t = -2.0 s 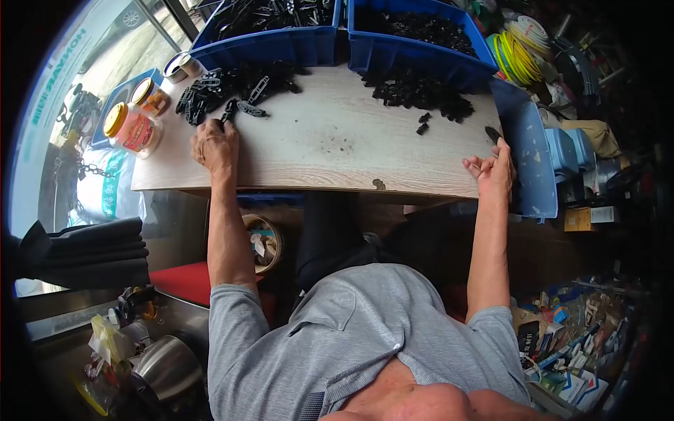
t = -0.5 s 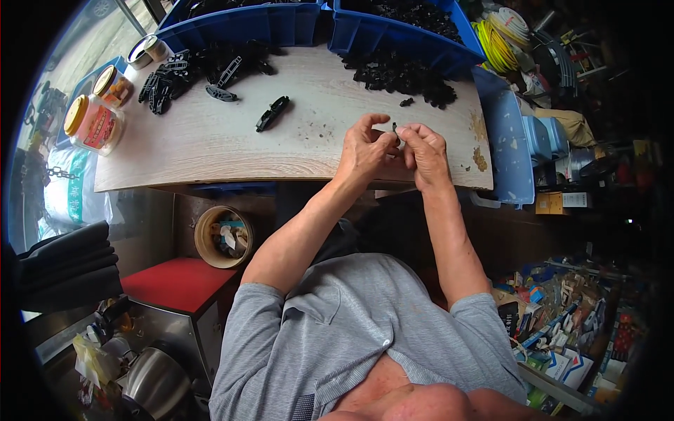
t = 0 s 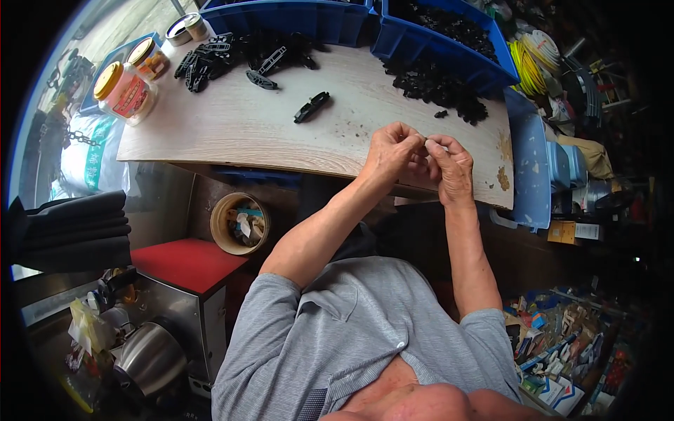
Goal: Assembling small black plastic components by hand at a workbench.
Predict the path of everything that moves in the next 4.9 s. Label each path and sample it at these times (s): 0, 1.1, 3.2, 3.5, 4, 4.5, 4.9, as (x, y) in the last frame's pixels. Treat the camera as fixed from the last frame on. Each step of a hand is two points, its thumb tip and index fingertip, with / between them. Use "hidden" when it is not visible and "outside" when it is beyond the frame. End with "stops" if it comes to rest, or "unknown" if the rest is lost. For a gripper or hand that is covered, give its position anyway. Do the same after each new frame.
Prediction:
black oblong plastic housing: (312, 106) (398, 147) hidden hidden hidden hidden hidden
black oblong plastic housing: (261, 80) (261, 80) (361, 103) (363, 104) (351, 103) stops
small black plastic clip: (441, 114) (441, 114) (436, 114) (431, 113) (426, 111) (407, 128) (405, 125)
left hand: (422, 136)/(419, 140) (405, 153)/(406, 145) (354, 109)/(359, 90) (356, 114)/(360, 96) (379, 137)/(381, 123) (404, 132)/(406, 122) (397, 122)/(399, 126)
right hand: (428, 144)/(428, 139) (418, 147)/(417, 142) (441, 116)/(443, 112) (439, 116)/(441, 112) (431, 114)/(435, 118) (415, 130)/(411, 137) (420, 124)/(409, 129)

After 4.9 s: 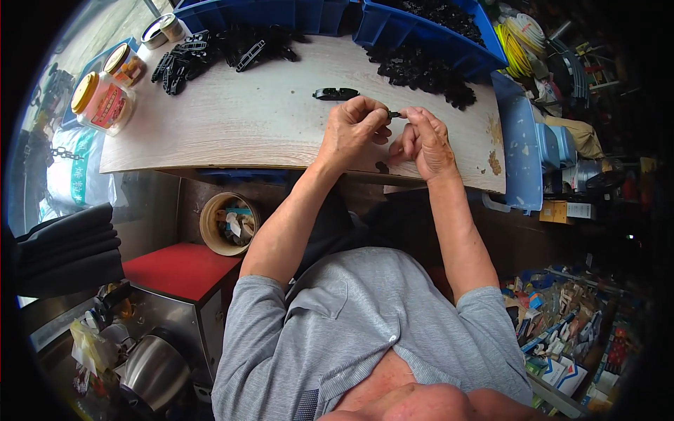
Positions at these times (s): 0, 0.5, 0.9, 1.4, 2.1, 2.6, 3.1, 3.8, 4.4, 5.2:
black oblong plastic housing: (336, 94) (343, 94) (377, 116) (387, 126) (395, 128) (396, 122) (489, 122) hidden hidden hidden
black oblong plastic housing: (251, 55) (251, 55) (251, 55) (251, 55) (251, 55) (276, 64) (303, 76) (335, 102) stops
small black plastic clip: hidden hidden hidden hidden hidden hidden hidden (454, 103) (455, 107) (430, 121)
left hand: (386, 111)/(387, 115) (339, 94)/(335, 79) (371, 124)/(370, 109) (394, 130)/(394, 124) (387, 122)/(387, 126) (258, 59)/(258, 40) (298, 79)/(299, 59) (324, 99)/(320, 80) (323, 100)/(318, 90) (409, 127)/(410, 125)
right hand: (409, 112)/(398, 117) (403, 119)/(400, 118) (415, 118)/(410, 115) (407, 124)/(407, 120) (400, 120)/(408, 140) (414, 120)/(421, 140) (495, 128)/(486, 135) (460, 100)/(462, 105) (458, 102)/(460, 105) (435, 126)/(432, 128)

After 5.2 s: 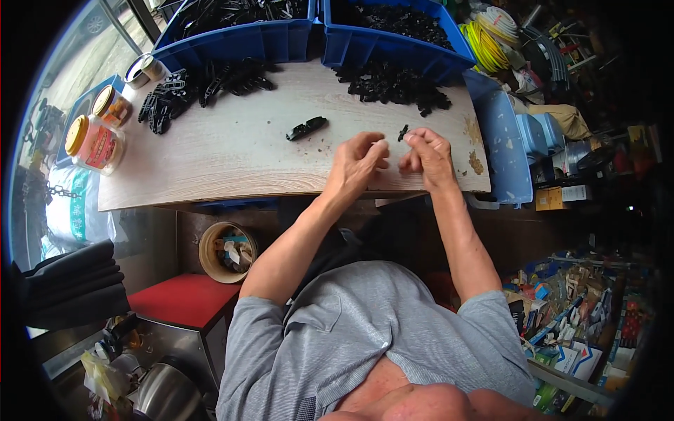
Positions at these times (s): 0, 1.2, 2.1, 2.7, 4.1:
black oblong plastic housing: (306, 128) (306, 128) (370, 152) (381, 150) (459, 122)
small black plastic clip: (403, 133) (389, 150) (384, 147) hidden hidden
left hand: (382, 142)/(384, 139) (383, 147)/(384, 147) (379, 158)/(376, 148) (372, 146)/(372, 148) (281, 100)/(283, 92)
right hand: (409, 136)/(406, 139) (393, 151)/(391, 144) (393, 143)/(392, 137) (389, 141)/(386, 140) (466, 129)/(456, 140)

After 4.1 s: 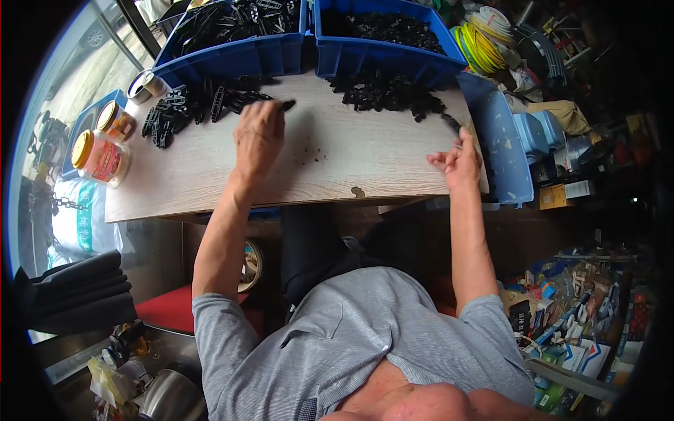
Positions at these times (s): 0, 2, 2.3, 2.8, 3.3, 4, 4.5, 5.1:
black oblong plastic housing: (284, 106) (305, 136) (311, 132) (364, 156) (378, 155) (372, 155) (484, 121) hidden
black oblong plastic housing: hidden (260, 100) (260, 100) (260, 100) (260, 100) (260, 100) (268, 98) (301, 107)
left hand: (276, 113)/(277, 105) (385, 149)/(388, 152) (313, 137)/(305, 120) (368, 161)/(366, 151) (371, 154)/(369, 153) (357, 149)/(353, 143) (286, 128)/(293, 105) (317, 145)/(322, 122)
right hand: (459, 130)/(451, 142) (394, 148)/(394, 148) (396, 149)/(395, 149) (387, 146)/(386, 143) (382, 149)/(383, 147) (389, 147)/(394, 162) (467, 124)/(464, 132) (438, 104)/(442, 112)

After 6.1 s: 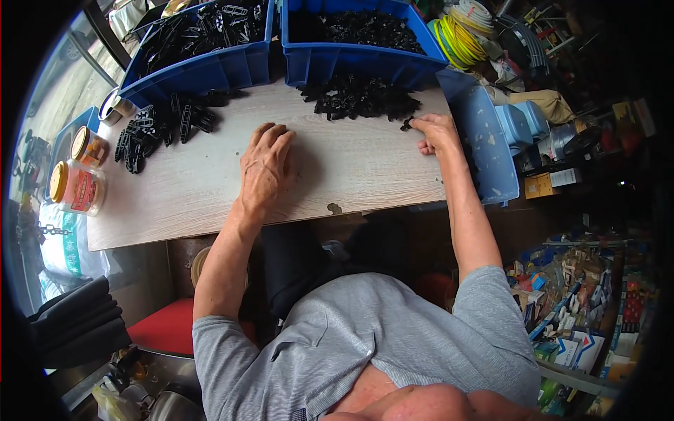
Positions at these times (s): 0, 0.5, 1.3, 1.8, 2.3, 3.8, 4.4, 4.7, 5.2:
black oblong plastic housing: (286, 135) (294, 142) (292, 142) (290, 145) (290, 145) (358, 171) (345, 176) (352, 169) (439, 135)
small black plastic clip: (406, 124) (405, 126) (404, 127) (403, 128) (375, 152) hidden hidden hidden hidden
black oblong plastic housing: (185, 122) (185, 122) (185, 122) (185, 122) (185, 122) (185, 122) (185, 122) (178, 109) (246, 144)
left hand: (282, 154)/(293, 132) (282, 148)/(286, 134) (279, 137)/(273, 133) (305, 143)/(301, 134) (367, 154)/(369, 155) (357, 162)/(357, 163) (298, 143)/(289, 131) (193, 118)/(182, 105) (238, 148)/(237, 133)
right hand: (412, 119)/(414, 123) (411, 120)/(413, 123) (410, 125)/(411, 130) (411, 133)/(409, 135) (378, 158)/(377, 152) (368, 159)/(367, 152) (371, 160)/(378, 176) (377, 155)/(385, 175) (448, 133)/(437, 145)

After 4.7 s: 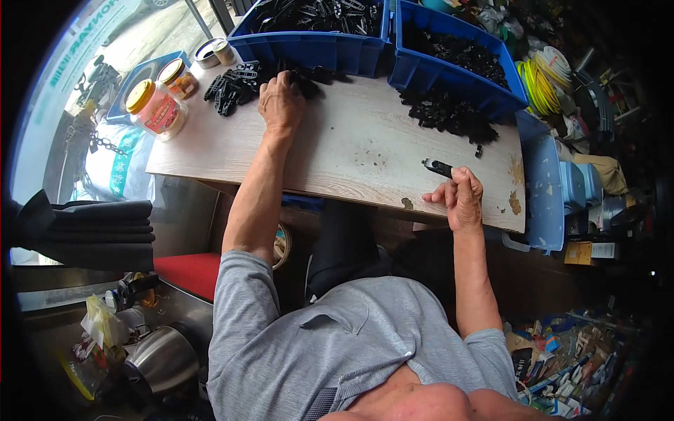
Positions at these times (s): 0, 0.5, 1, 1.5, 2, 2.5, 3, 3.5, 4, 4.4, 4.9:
black oblong plastic housing: (439, 167) (511, 165) hidden hidden hidden hidden hidden hidden hidden hidden hidden
black oblong plastic housing: (284, 72) (345, 121) (363, 128) (363, 128) (363, 128) (363, 128) (419, 165) (427, 171) (420, 172) (472, 161) hidden
small black plastic clip: (478, 152) (478, 152) (480, 153) (472, 152) (440, 169) (435, 171) (434, 164) hidden hidden hidden hidden
black oblong plastic housing: hidden (309, 88) (309, 88) (309, 88) (309, 88) (309, 88) (309, 88) (309, 88) (309, 88) (330, 99) (358, 113)
left hand: (294, 86)/(287, 71) (332, 125)/(335, 111) (359, 150)/(359, 138) (436, 168)/(431, 167) (433, 160)/(436, 162) (363, 127)/(355, 112) (414, 173)/(414, 163) (422, 167)/(422, 169) (417, 166)/(418, 169) (321, 110)/(322, 88) (347, 124)/(355, 107)
right hand: (455, 168)/(457, 188) (516, 169)/(504, 178) (480, 150)/(482, 155) (470, 159)/(472, 161) (440, 175)/(443, 170) (443, 176)/(443, 172) (440, 167)/(440, 161) (434, 171)/(435, 166) (429, 168)/(432, 185) (487, 167)/(477, 184) (503, 157)/(501, 163)

